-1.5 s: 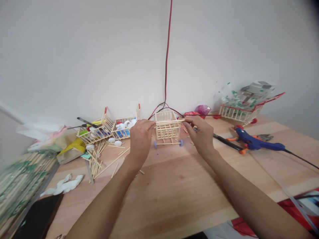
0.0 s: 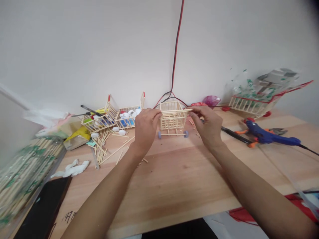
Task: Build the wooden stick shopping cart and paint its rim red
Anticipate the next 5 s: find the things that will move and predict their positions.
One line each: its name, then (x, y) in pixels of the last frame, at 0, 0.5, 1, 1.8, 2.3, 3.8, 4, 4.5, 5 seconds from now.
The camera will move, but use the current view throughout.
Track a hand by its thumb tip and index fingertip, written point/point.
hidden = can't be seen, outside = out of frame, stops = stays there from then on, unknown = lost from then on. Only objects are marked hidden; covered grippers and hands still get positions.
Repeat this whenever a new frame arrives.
unpainted wooden stick cart basket: (172, 118) (173, 118) (173, 118) (173, 115) (173, 115) (168, 131) stops
wooden handle stick: (176, 111) (177, 110) (178, 110) (178, 108) (177, 109) (169, 126) stops
left hand: (160, 114)/(163, 114) (160, 114)/(164, 110) (162, 113)/(163, 115) (178, 130)/(185, 121) (177, 129)/(184, 119) (172, 141)/(177, 136) (172, 142)/(177, 134) (175, 143)/(179, 137) (176, 142)/(178, 138)
right hand: (192, 112)/(188, 111) (193, 112)/(189, 107) (192, 112)/(189, 111) (192, 111)/(189, 110) (192, 110)/(188, 110) (189, 129)/(185, 127) (189, 130)/(184, 129) (190, 132)/(183, 129) (189, 134)/(182, 131)

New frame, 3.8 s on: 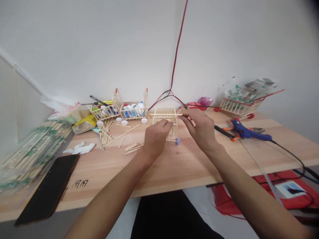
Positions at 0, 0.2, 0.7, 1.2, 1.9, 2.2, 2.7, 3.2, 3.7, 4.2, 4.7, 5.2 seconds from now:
left hand: (168, 128)/(172, 125) (168, 129)/(173, 123) (170, 130)/(174, 126) (171, 130)/(173, 127) (148, 117)/(153, 112) (149, 117)/(154, 117) (148, 117)/(152, 117) (149, 115)/(151, 116) (150, 115)/(152, 117) (151, 115)/(154, 117) stops
right hand: (182, 117)/(179, 116) (182, 118)/(178, 118) (182, 120)/(177, 118) (181, 121)/(176, 119) (181, 120)/(178, 118) (180, 121)/(177, 115) (176, 123)/(175, 123) (176, 121)/(174, 117) (177, 119)/(174, 120) (177, 120)/(176, 116) stops

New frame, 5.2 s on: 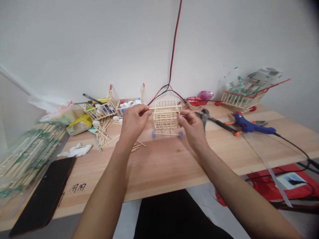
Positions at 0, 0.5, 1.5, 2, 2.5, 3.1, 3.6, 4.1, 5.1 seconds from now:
left hand: (151, 111)/(153, 114) (152, 110)/(153, 115) (150, 113)/(152, 118) (149, 115)/(153, 111) (151, 123)/(152, 116) (151, 113)/(150, 125) (195, 156)/(192, 155) (162, 144)/(163, 161) (154, 126)/(150, 120)
right hand: (179, 116)/(178, 113) (178, 117)/(177, 113) (183, 116)/(185, 106) (179, 118)/(181, 113) (182, 118)/(184, 115) (227, 115)/(208, 117) (239, 148)/(198, 135) (220, 156)/(201, 151) (196, 116)/(191, 114)

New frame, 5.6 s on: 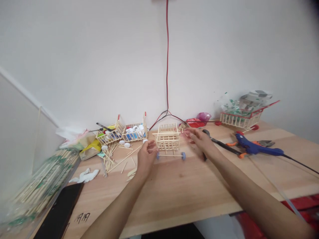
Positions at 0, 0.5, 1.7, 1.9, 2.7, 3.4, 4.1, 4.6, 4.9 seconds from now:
wooden handle stick: (167, 133) (167, 133) (167, 133) (167, 133) (170, 133) (171, 132) (174, 132) (179, 133) (181, 132)
left hand: (158, 149)/(155, 142) (150, 138)/(148, 131) (149, 143)/(149, 139) (153, 145)/(153, 141) (155, 143)/(155, 140) (146, 138)/(147, 131) (158, 151)/(161, 146) (163, 153)/(164, 149) (163, 153)/(165, 151)
right hand: (188, 133)/(186, 131) (198, 137)/(196, 135) (183, 143)/(184, 141) (184, 143)/(185, 140) (153, 141)/(155, 131) (161, 152)/(159, 149) (168, 154)/(164, 149) (172, 154)/(168, 150) (188, 153)/(188, 150)

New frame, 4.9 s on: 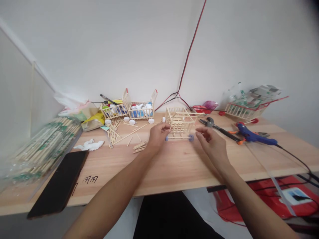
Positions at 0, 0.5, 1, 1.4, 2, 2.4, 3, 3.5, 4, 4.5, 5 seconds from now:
unpainted wooden stick cart basket: (180, 122) (180, 117) (180, 117) (180, 114) (157, 121) (151, 128) (153, 126) (186, 129) (192, 136) (189, 137) (190, 139)
wooden cart base with wheels: (178, 137) (178, 137) (178, 137) (178, 137) (175, 129) (180, 131) (186, 145) (188, 152) (190, 156) (191, 157) (191, 159)
wooden handle stick: (189, 114) (189, 111) (188, 110) (187, 106) (149, 117) (142, 126) (141, 121) (181, 121) (195, 134) (195, 136) (197, 137)
left hand: (171, 131)/(173, 129) (170, 128)/(172, 127) (170, 127)/(171, 127) (169, 124)/(169, 124) (147, 138)/(145, 137) (140, 146)/(137, 144) (148, 144)/(144, 143) (178, 145)/(175, 145) (182, 150)/(183, 150) stops
right hand: (196, 133)/(196, 131) (192, 126)/(190, 127) (192, 126)/(190, 127) (196, 129)/(195, 126) (184, 128)/(186, 134) (189, 130)/(190, 137) (196, 143)/(202, 152) (205, 143)/(201, 148) (209, 145)/(205, 149) (208, 145)/(204, 151) (209, 147)/(203, 147)

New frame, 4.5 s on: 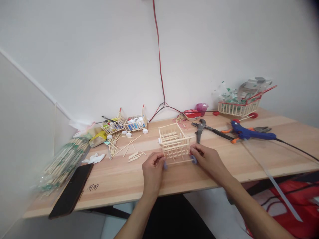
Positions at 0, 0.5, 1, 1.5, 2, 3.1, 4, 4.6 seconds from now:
wooden handle stick: (177, 141) (179, 141) (180, 143) (182, 140) (183, 139) (184, 134) (178, 136) (181, 136)
left hand: (165, 157)/(167, 157) (164, 157)/(165, 157) (162, 169)/(158, 158) (163, 171)/(164, 157) (165, 170)/(164, 154) (166, 153)/(168, 149) (167, 146)/(167, 142) (168, 147)/(169, 146)
right hand: (192, 148)/(191, 155) (192, 150)/(189, 151) (190, 157)/(188, 149) (188, 156)/(187, 153) (188, 155)/(188, 152) (191, 148)/(191, 143) (186, 137)/(180, 131) (177, 136)/(175, 128)

